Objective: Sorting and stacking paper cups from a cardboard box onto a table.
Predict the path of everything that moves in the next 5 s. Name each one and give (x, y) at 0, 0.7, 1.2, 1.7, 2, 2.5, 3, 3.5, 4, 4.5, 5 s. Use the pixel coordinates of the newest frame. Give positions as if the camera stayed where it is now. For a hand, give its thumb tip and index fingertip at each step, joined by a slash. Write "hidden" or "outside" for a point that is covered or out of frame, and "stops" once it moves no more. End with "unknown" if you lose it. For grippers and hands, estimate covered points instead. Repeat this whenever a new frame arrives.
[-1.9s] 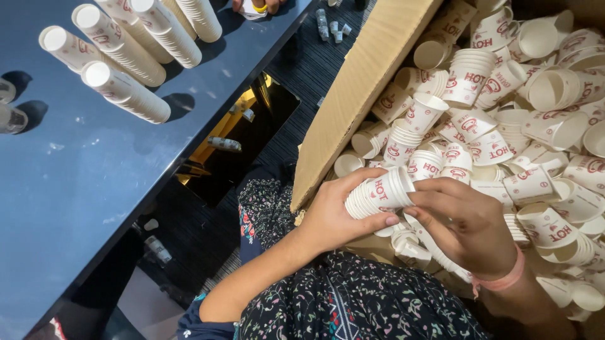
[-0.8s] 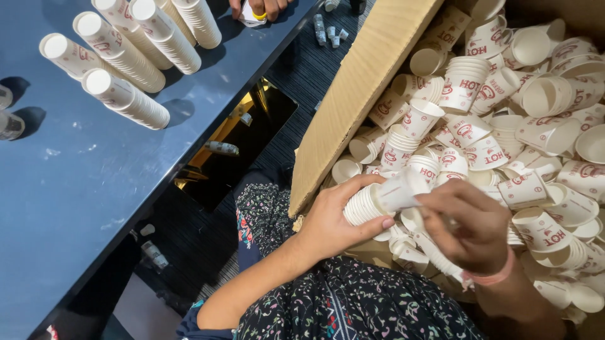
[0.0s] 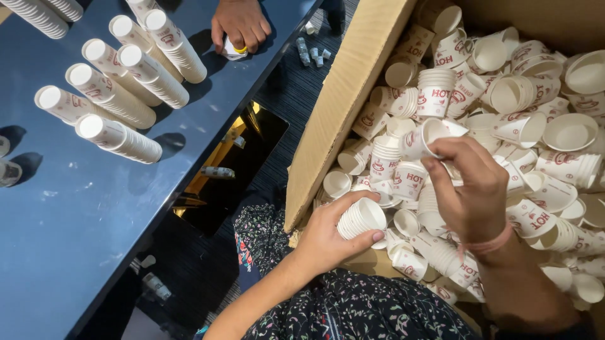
stack of nested white paper cups: (360, 219) (354, 218) (362, 215) (361, 205) (363, 210) (359, 209) (359, 209) (358, 215) (358, 213) (358, 217) (365, 216)
white paper cup with red print: (428, 139) (365, 211) hidden hidden hidden hidden hidden hidden hidden hidden hidden
short stack of HOT paper cups: (434, 93) (434, 93) (444, 101) (422, 124) (422, 124) (436, 136) (431, 166) stops
white paper cup with red print: hidden hidden hidden hidden hidden hidden (501, 134) (379, 199) hidden hidden hidden
white paper cup with red logo: (520, 128) (520, 128) (520, 128) (520, 128) (520, 128) (520, 128) (520, 128) (520, 128) (514, 124) (396, 192) hidden
left hand: (380, 237)/(377, 202) (378, 234)/(373, 196) (381, 229)/(377, 194) (380, 222)/(368, 183) (379, 224)/(374, 189) (377, 224)/(367, 186) (376, 225)/(368, 187) (380, 234)/(370, 188) (377, 230)/(366, 190) (379, 233)/(366, 189) (380, 231)/(375, 196)
right hand: (429, 155)/(430, 148) (389, 224)/(372, 212) (420, 137)/(413, 113) (388, 219)/(374, 201) (417, 166)/(409, 142) (462, 133)/(458, 133) (541, 143)/(540, 139) (397, 212)/(385, 200) (494, 137)/(511, 113) (390, 244)/(373, 228) (516, 138)/(526, 123)

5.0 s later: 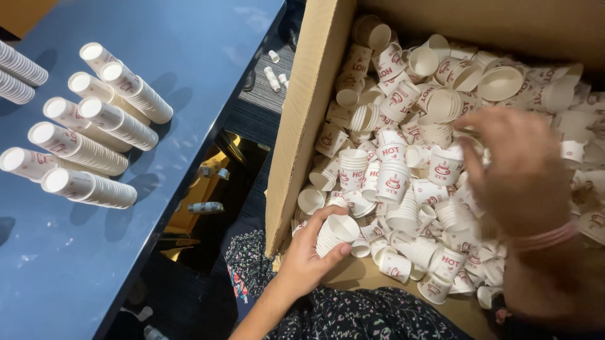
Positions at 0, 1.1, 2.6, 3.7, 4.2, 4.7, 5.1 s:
stack of nested white paper cups: (337, 235) (334, 235) (331, 238) (328, 242) stops
left hand: (351, 248)/(344, 214) (350, 247)/(339, 214) (346, 251)/(337, 214) (343, 253)/(340, 230) (339, 250)/(333, 220) stops
right hand: (455, 143)/(460, 128) (424, 168)/(414, 143) (354, 232)/(343, 217) (356, 247)/(354, 234) (357, 236)/(353, 218) (346, 244)/(338, 225) (346, 244)/(339, 226)

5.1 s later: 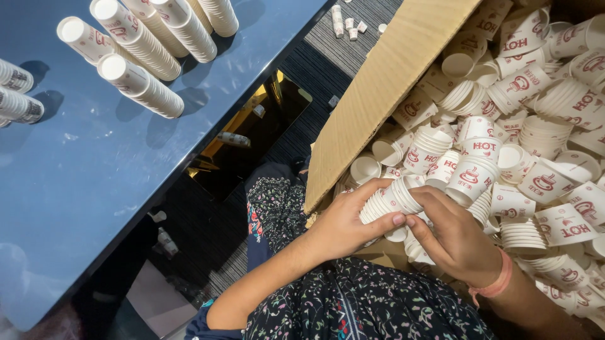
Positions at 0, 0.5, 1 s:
right hand: (408, 218)/(403, 196) (415, 215)/(423, 183) (415, 214)/(426, 186)

